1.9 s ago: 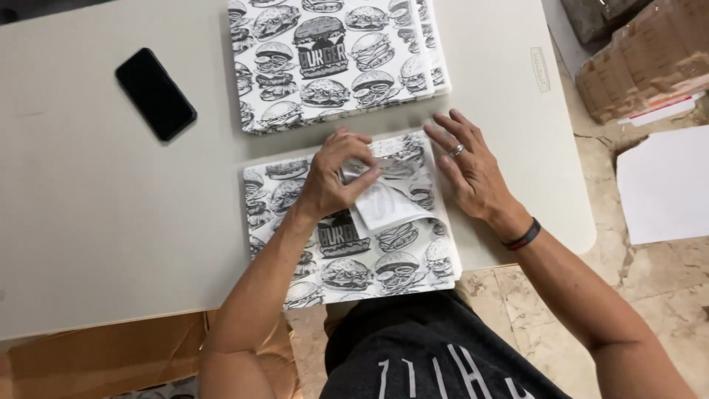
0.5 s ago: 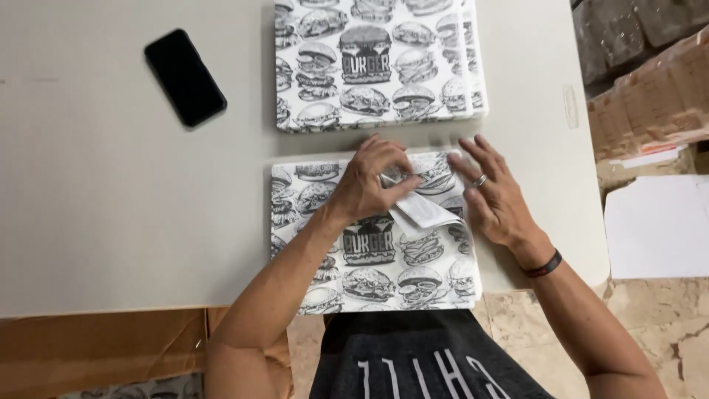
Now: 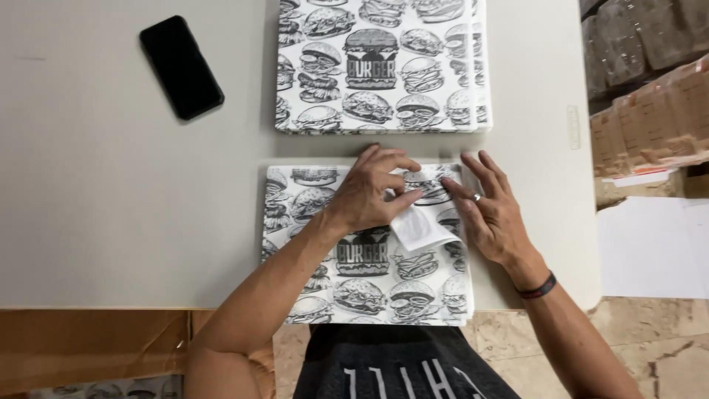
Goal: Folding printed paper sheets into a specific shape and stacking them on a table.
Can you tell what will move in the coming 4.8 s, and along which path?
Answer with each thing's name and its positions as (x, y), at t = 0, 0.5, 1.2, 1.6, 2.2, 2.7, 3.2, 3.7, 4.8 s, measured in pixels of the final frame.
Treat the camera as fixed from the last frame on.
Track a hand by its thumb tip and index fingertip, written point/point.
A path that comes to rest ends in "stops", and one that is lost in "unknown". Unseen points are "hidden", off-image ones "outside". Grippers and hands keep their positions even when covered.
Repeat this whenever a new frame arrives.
left hand: (421, 197)/(400, 201) (420, 201)/(419, 191) (420, 195)/(414, 189) (425, 194)/(403, 205) (418, 194)/(420, 165) (415, 194)/(420, 164) (418, 190)/(420, 181) (423, 192)/(402, 204) (415, 185)/(399, 200)
right hand: (465, 205)/(445, 183) (470, 206)/(450, 175) (471, 201)/(450, 176) (470, 201)/(448, 181) (468, 199)/(449, 171) (466, 195)/(450, 172) (494, 206)/(478, 179) (462, 204)/(452, 178) (462, 206)/(444, 185)

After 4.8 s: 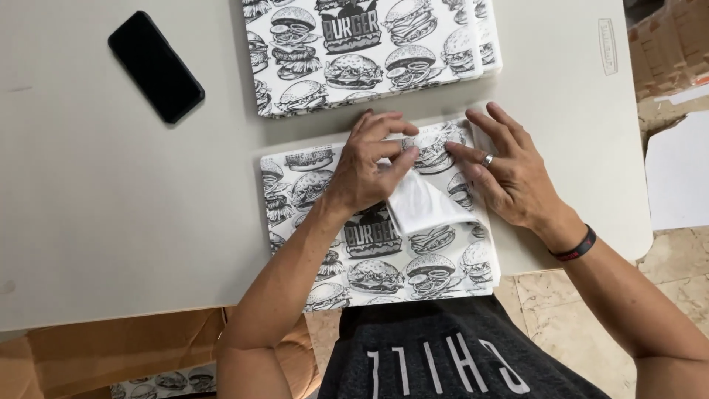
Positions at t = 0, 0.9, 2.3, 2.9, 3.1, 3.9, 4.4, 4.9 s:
left hand: (415, 152)/(401, 171) (420, 155)/(398, 176) (424, 158)/(402, 171) (423, 157)/(400, 172) (424, 162)/(410, 154) (415, 150)/(402, 156) (421, 156)/(398, 168) (420, 151)/(398, 173)
right hand: (470, 169)/(448, 146) (471, 164)/(452, 143) (471, 164)/(450, 142) (472, 162)/(451, 141) (482, 160)/(458, 132) (491, 156)/(464, 133) (472, 165)/(447, 144) (479, 157)/(454, 139)

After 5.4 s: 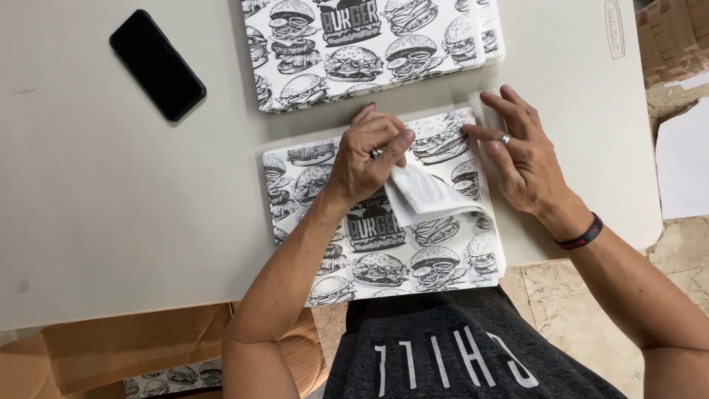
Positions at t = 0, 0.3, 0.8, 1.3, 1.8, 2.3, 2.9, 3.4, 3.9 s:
left hand: (418, 141)/(402, 160) (425, 151)/(402, 160) (423, 140)/(399, 165) (421, 143)/(408, 151) (427, 151)/(408, 142) (423, 144)/(401, 160) (424, 144)/(403, 161) (422, 145)/(400, 165) (422, 143)/(413, 124)
right hand: (492, 143)/(464, 127) (479, 152)/(455, 133) (485, 146)/(461, 128) (494, 145)/(467, 123) (488, 149)/(461, 125) (478, 151)/(455, 130) (479, 151)/(456, 131) (485, 147)/(462, 131) (492, 146)/(467, 117)

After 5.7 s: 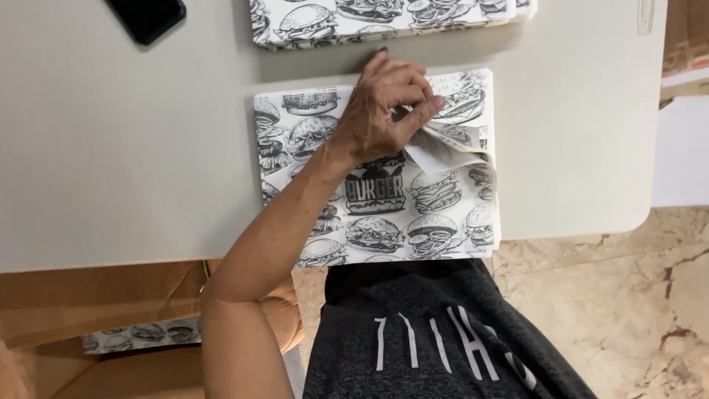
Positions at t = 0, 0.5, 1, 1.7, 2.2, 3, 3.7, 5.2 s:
left hand: (436, 109)/(426, 122) (437, 114)/(427, 124) (425, 98)/(421, 130) (439, 122)/(420, 135) (434, 121)/(416, 134) (437, 118)/(419, 133) (440, 119)/(411, 133) (443, 113)/(415, 131)

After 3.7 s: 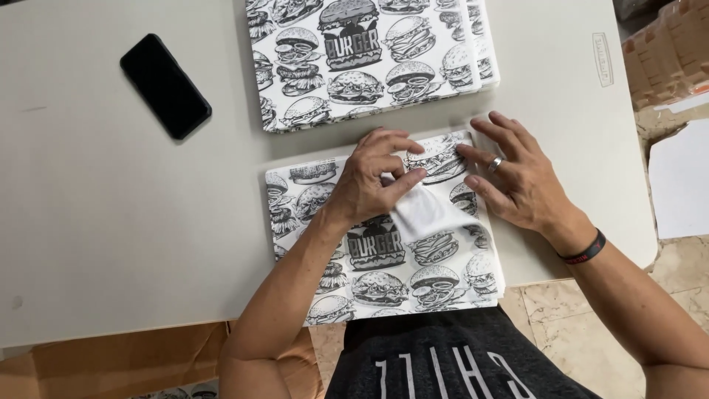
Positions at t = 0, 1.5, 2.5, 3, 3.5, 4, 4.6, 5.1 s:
left hand: (424, 171)/(401, 185) (426, 166)/(405, 183) (420, 164)/(408, 159) (423, 168)/(406, 164) (424, 165)/(401, 177) stops
right hand: (465, 180)/(459, 148) (472, 172)/(453, 154) (489, 162)/(466, 145) (482, 167)/(459, 147) (474, 173)/(450, 155) (472, 171)/(451, 154) (478, 171)/(454, 153) (479, 165)/(457, 151)

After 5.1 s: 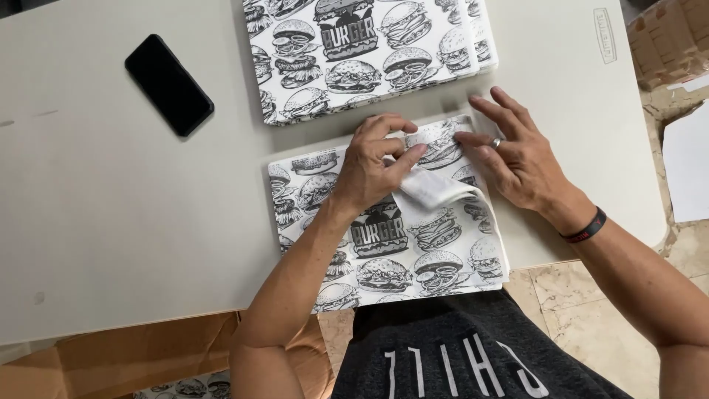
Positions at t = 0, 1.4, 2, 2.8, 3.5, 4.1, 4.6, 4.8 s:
left hand: (423, 148)/(401, 166) (419, 150)/(402, 146) (417, 151)/(404, 155) (414, 144)/(399, 166) (418, 147)/(399, 167) (420, 153)/(396, 163) (427, 158)/(422, 149) (421, 148)/(416, 156)
right hand: (478, 148)/(455, 136) (489, 144)/(462, 131) (488, 149)/(461, 131) (487, 142)/(460, 133) (487, 142)/(462, 133) (466, 156)/(469, 130) (450, 161)/(453, 167) (480, 138)/(470, 137)

